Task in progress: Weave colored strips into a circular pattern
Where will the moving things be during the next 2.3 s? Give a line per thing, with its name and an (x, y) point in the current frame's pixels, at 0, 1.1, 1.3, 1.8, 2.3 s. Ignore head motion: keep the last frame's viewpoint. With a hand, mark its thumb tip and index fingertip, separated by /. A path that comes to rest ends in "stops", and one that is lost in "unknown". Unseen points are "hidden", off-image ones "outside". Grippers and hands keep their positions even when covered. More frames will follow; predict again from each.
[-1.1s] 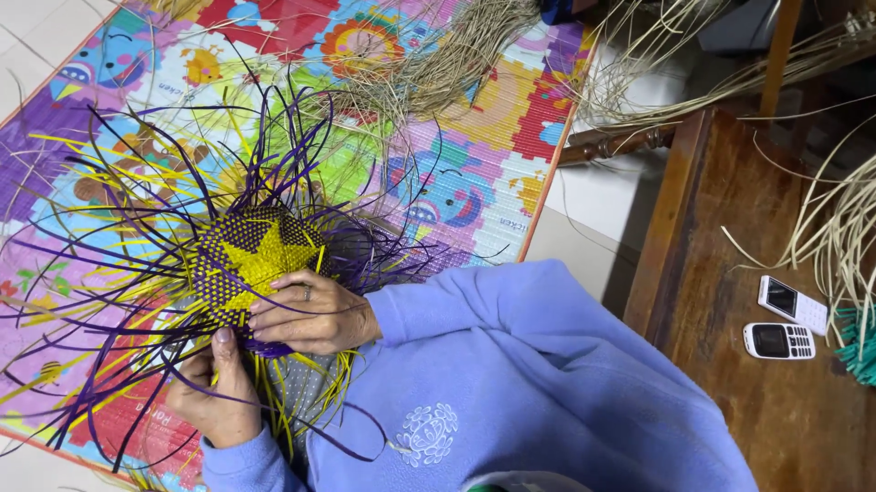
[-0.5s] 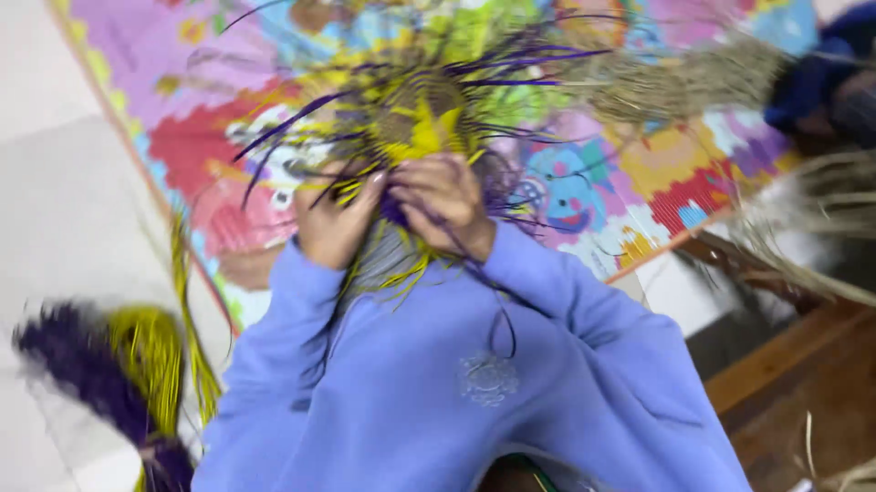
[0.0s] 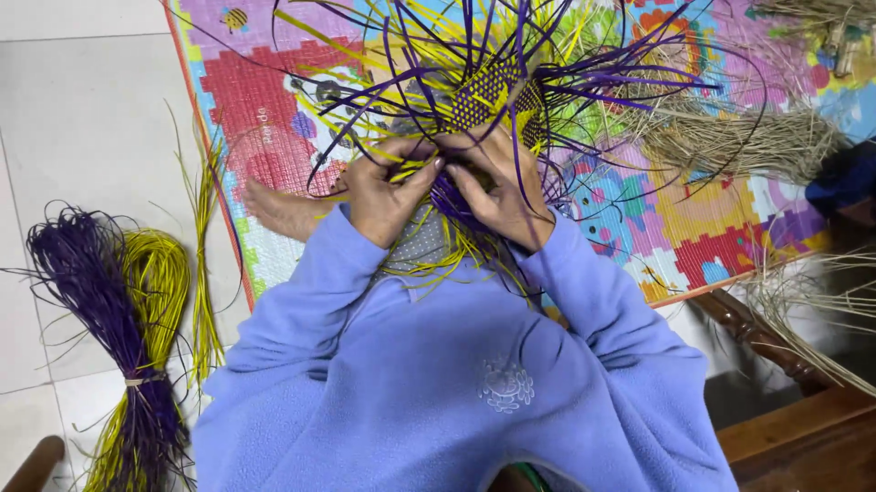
purple and yellow woven piece with star pattern: (493, 109) (490, 125) (486, 125) (476, 118) (474, 116)
left hand: (439, 164)/(431, 151) (423, 160)/(412, 161) (411, 157)/(406, 162) (401, 152)/(409, 159) (407, 160)/(408, 171)
right hand: (452, 166)/(441, 146) (395, 240)/(379, 221) (407, 284)/(380, 268) (448, 173)/(460, 139) (432, 165)/(431, 146)

